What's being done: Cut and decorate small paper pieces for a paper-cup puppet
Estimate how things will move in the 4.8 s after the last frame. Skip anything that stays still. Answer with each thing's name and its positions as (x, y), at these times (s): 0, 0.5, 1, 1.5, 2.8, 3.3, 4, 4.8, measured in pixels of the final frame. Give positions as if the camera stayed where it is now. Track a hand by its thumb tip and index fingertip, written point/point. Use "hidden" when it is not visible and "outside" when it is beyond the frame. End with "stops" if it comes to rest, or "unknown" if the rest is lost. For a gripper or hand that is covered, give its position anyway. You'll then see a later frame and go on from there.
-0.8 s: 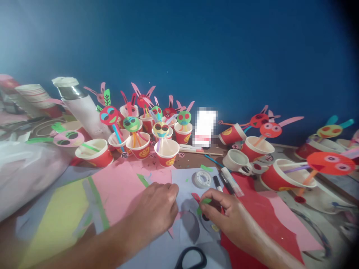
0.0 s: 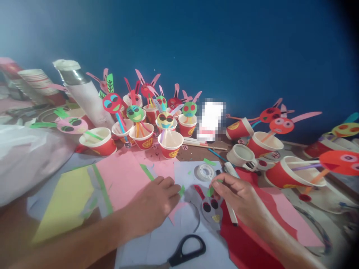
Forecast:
green paper ear piece: (182, 191) (182, 190) (182, 191) (182, 190) (180, 189) (182, 185) stops
green paper ear piece: (210, 192) (208, 196) (206, 195) hidden (189, 189) stops
left hand: (173, 199)/(175, 205) (177, 193)/(178, 198) (173, 194)/(181, 193) (184, 202)/(179, 197) (181, 198)/(182, 196) (188, 213)/(190, 202) (190, 211)/(192, 205) (190, 215)/(192, 202)
right hand: (214, 181)/(214, 192) (208, 184)/(210, 195) (207, 185)/(210, 197) (197, 191)/(200, 204) (190, 208)/(189, 203) (192, 204)/(191, 205) (210, 183)/(203, 184) (211, 157)/(211, 160)

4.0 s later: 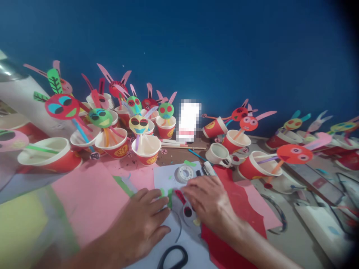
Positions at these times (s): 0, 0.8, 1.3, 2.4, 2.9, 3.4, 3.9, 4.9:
green paper ear piece: (164, 194) (162, 192) (160, 196) (158, 199) (156, 206) (158, 202) (159, 199) (156, 195)
green paper ear piece: (170, 198) (170, 198) (163, 204) (160, 210) (160, 210) (162, 204) (162, 201) (159, 209)
left hand: (170, 224)/(172, 216) (170, 228)/(172, 212) (153, 211)/(163, 214) (153, 206)/(147, 218) (154, 210)/(149, 222) (138, 195)/(133, 207) (141, 196)/(145, 198) (154, 218)/(161, 209)
right hand: (189, 189)/(182, 190) (190, 159)/(191, 161) (185, 186)/(180, 189) (174, 191)/(172, 197) (165, 212)/(155, 202) (164, 207)/(161, 211) (162, 213)/(160, 219) (168, 216)/(169, 208)

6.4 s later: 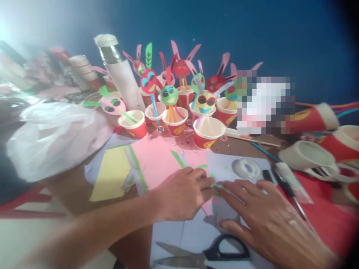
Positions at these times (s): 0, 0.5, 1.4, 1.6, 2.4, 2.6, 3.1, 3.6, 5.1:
black ballpoint pen: (292, 199) (292, 199) (292, 199) (292, 199) (292, 199) (292, 199) (292, 199) (292, 199) (233, 220)
left hand: (203, 196)/(209, 192) (201, 194)/(211, 191) (199, 192)/(213, 192) (197, 188)/(215, 189) (199, 187)/(215, 189) (200, 186)/(214, 190) (201, 188)/(216, 192) (201, 186)/(217, 190) (227, 228)/(202, 220)
right hand: (219, 214)/(217, 193) (220, 215)/(219, 190) (247, 195)/(244, 179) (282, 172)/(275, 161) (304, 158)/(292, 161) (303, 158)/(294, 162) (304, 166)/(314, 181) (299, 169)/(304, 178) (231, 236)/(218, 231)

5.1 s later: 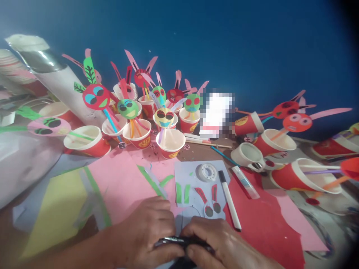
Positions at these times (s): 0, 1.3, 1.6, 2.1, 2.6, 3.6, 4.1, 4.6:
black ballpoint pen: (188, 242) (255, 212) (247, 211) (233, 217) (233, 219) (274, 216) (266, 246) (246, 264)
black pen cap: (163, 242) hidden (183, 220) (183, 216) stops
left hand: (185, 249)/(165, 245) (184, 259)/(186, 257) (188, 219)/(188, 208) (185, 217)/(187, 205) (186, 215)/(187, 206) (185, 216)/(188, 207) (185, 216)/(187, 208) (183, 214)/(189, 207)
right hand: (193, 252)/(182, 250) (232, 202)/(220, 192) (212, 192)/(213, 190) (201, 195)/(201, 194) (199, 194)/(200, 196) (229, 192)/(233, 184) (237, 216)/(229, 210) (235, 243)/(225, 243)

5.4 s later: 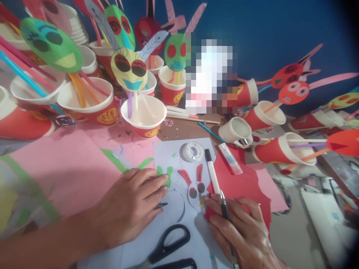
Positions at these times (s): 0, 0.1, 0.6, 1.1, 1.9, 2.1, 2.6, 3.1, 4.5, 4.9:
black ballpoint pen: (228, 232) (229, 230) (221, 234) (243, 214) (241, 216) (225, 228) (192, 228) (243, 220) (230, 208) (226, 212)
black pen cap: (162, 205) (161, 205) (162, 206) (161, 205) (151, 196) (146, 205) (152, 208) (152, 209) (110, 159) hidden
left hand: (161, 203)/(168, 195) (161, 202)/(168, 194) (162, 203)/(168, 194) (161, 206)/(167, 195) (151, 200)/(158, 191) (147, 205)/(154, 194) (154, 208)/(158, 192) (152, 212)/(159, 196) (116, 167)/(128, 159) (118, 181)/(131, 183)
right hand: (216, 219)/(210, 219) (216, 218)/(210, 218) (215, 230)/(205, 229) (273, 251)/(216, 195) (217, 199)/(207, 185) (202, 212)/(193, 200) (186, 222)/(173, 219) (273, 237)/(200, 184) (193, 190)/(187, 183) (191, 193)/(183, 189)

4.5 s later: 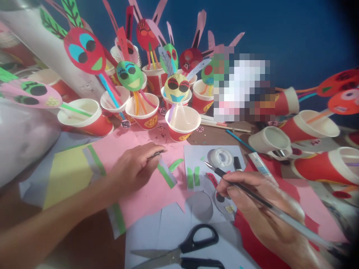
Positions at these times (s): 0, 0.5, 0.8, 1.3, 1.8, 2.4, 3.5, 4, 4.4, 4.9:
black ballpoint pen: (270, 207) (266, 211) (263, 210) (242, 200) (265, 194) (307, 203) (288, 207) (263, 208) (292, 200) (262, 187)
curved green paper scrap: (176, 164) (176, 164) (179, 158) stops
left hand: (161, 160)/(168, 156) (158, 172)/(166, 177) (160, 170)/(172, 168) (178, 187)/(191, 185) (176, 187)/(190, 186) (175, 183)/(192, 186) (174, 186)/(191, 188) stops
right hand: (230, 187)/(224, 181) (227, 191)/(220, 185) (225, 189)/(219, 183) (213, 186)/(211, 179) (233, 177)/(234, 174) (277, 181)/(280, 174) (262, 178)/(255, 165) (246, 188)/(235, 177) (265, 186)/(235, 178) (234, 173)/(232, 166)

